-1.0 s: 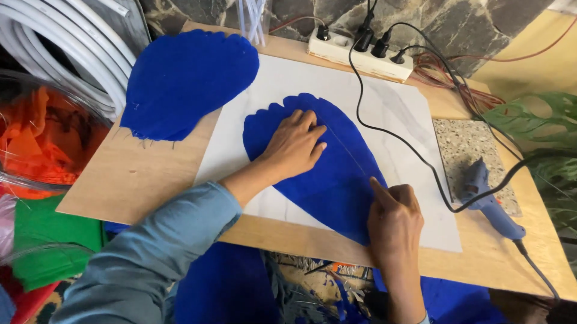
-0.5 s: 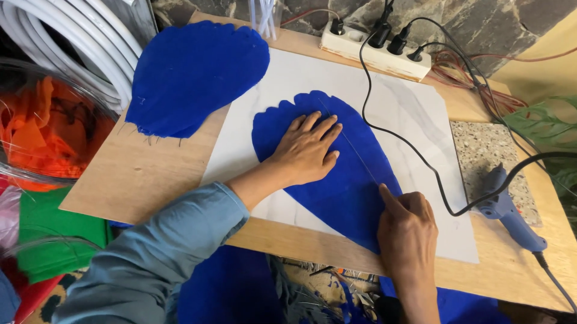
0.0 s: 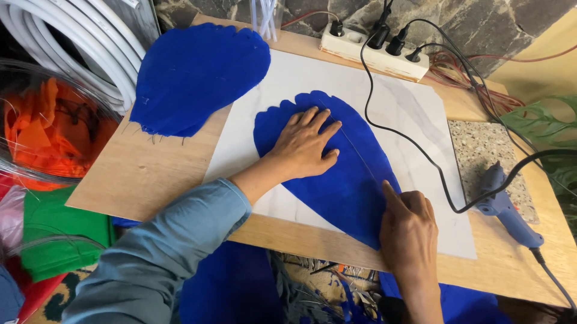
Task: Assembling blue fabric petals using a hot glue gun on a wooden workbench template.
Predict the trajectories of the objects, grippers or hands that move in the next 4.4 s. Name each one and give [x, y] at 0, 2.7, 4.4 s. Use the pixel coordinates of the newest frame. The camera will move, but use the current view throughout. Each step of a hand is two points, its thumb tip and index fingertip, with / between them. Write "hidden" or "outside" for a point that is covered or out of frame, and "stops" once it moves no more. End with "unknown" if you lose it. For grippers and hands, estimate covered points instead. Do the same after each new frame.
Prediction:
thin metal wire: [366, 166] [373, 189] [373, 189]
right hand: [395, 210]/[385, 182] [363, 310]/[367, 305] unknown

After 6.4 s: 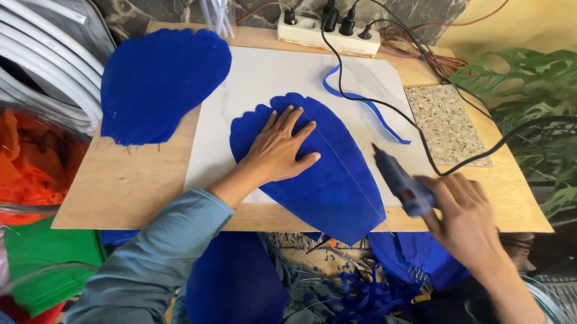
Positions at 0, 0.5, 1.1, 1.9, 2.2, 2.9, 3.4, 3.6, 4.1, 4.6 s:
blue hot glue gun: [404, 184] [342, 104] [321, 89] [317, 90] [315, 90] [317, 92] [325, 93] [332, 114] [384, 159] [462, 132]
right hand: [416, 201]/[420, 179] [335, 118]/[355, 120] [306, 97]/[330, 107] [306, 103]/[330, 110] [303, 104]/[328, 109] [307, 106]/[331, 109] [324, 112]/[337, 108] [335, 133]/[340, 117] [408, 167]/[392, 148] [473, 152]/[475, 126]

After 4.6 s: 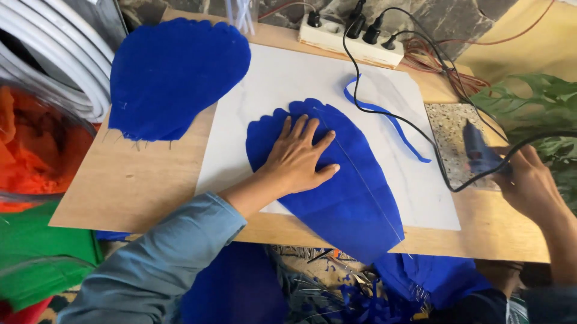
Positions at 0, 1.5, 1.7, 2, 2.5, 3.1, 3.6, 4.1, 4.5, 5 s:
narrow blue fabric strip: [386, 113] [356, 119] [385, 126] [424, 134] [388, 130] [375, 128] stops
blue hot glue gun: [481, 155] [463, 148] stops
right hand: [492, 176]/[497, 150] [345, 113]/[350, 111] [346, 126]/[349, 125] [343, 125]/[343, 123] [322, 104]/[323, 99] [322, 103]/[318, 101] [325, 107]/[319, 107] [322, 107]/[318, 110] stops

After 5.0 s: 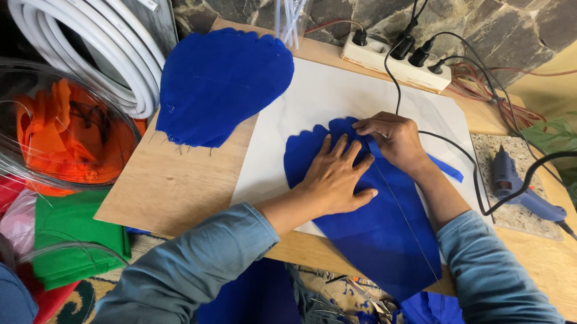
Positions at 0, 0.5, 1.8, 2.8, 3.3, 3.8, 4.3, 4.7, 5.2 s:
narrow blue fabric strip: [430, 159] [377, 152] [378, 153] [374, 152] [378, 153] [383, 151] [386, 152] [389, 154] [392, 161]
left hand: [373, 193]/[369, 159] [374, 192]/[368, 159] [375, 192]/[370, 157] [373, 192]/[369, 158] [374, 191]/[369, 159] [371, 166]/[367, 161] [376, 160]/[368, 160] [375, 162]/[364, 130] [374, 159]/[367, 125]
right hand: [363, 129]/[360, 133] [370, 128]/[364, 119] [384, 126]/[364, 121] [380, 136]/[362, 129] [389, 136]/[369, 125] [386, 158]/[391, 142] [393, 154]/[389, 149] [396, 155]/[393, 147] [400, 168]/[393, 159]

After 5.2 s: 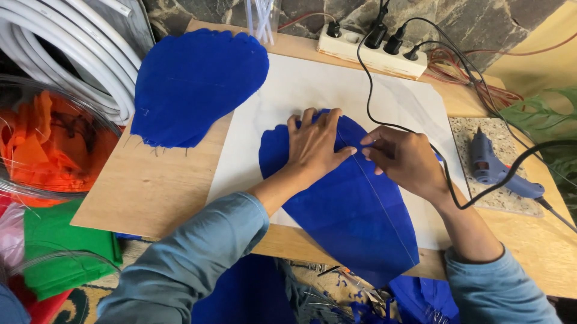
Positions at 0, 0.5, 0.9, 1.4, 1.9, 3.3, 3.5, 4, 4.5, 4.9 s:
blue scalloped fabric petal: [344, 194] [327, 188] stops
narrow blue fabric strip: [362, 149] [377, 163] [375, 179] [348, 182] [340, 166] [335, 147] stops
blue hot glue gun: [491, 167] [491, 167] [491, 167] [491, 167] [488, 166] [390, 143] [387, 140] [384, 137] stops
left hand: [348, 149]/[338, 115] [348, 146]/[343, 99] [343, 147]/[345, 116] [343, 128]/[346, 126] [332, 107]/[348, 118] [333, 103]/[337, 126] [334, 103]/[330, 135] stops
right hand: [371, 156]/[364, 147] [382, 165]/[376, 156] [377, 194]/[367, 180] [406, 268]/[391, 245] [505, 190]/[504, 162] [379, 157]/[402, 167] [379, 155]/[402, 166] [380, 155]/[403, 161] stops

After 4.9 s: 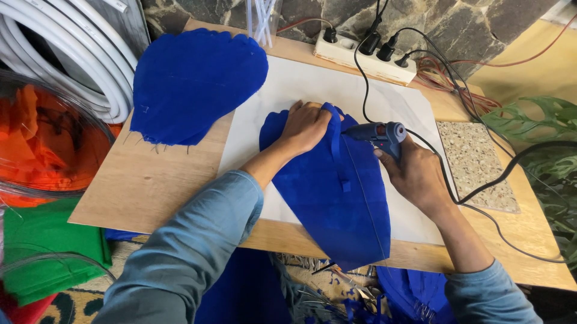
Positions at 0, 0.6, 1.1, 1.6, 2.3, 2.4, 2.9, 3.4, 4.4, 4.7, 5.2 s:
narrow blue fabric strip: [336, 144] [337, 142] [317, 122] [299, 116] stops
blue hot glue gun: [380, 136] [383, 137] [389, 136] [397, 138] [395, 141] [395, 141] [397, 144] [396, 147] stops
left hand: [333, 105]/[330, 134] [333, 102]/[330, 133] [308, 98]/[321, 83] [346, 178]/[358, 169] [346, 202]/[360, 188] [346, 202]/[361, 188] [348, 205]/[362, 192] stops
right hand: [378, 154]/[398, 155] [380, 154]/[399, 156] [385, 149]/[402, 161] [386, 153]/[395, 169] [384, 143]/[404, 157] [384, 144]/[404, 159] [384, 148]/[405, 162] [382, 154]/[405, 169] [388, 158]/[411, 171] [386, 158]/[409, 169] [383, 157]/[407, 169]

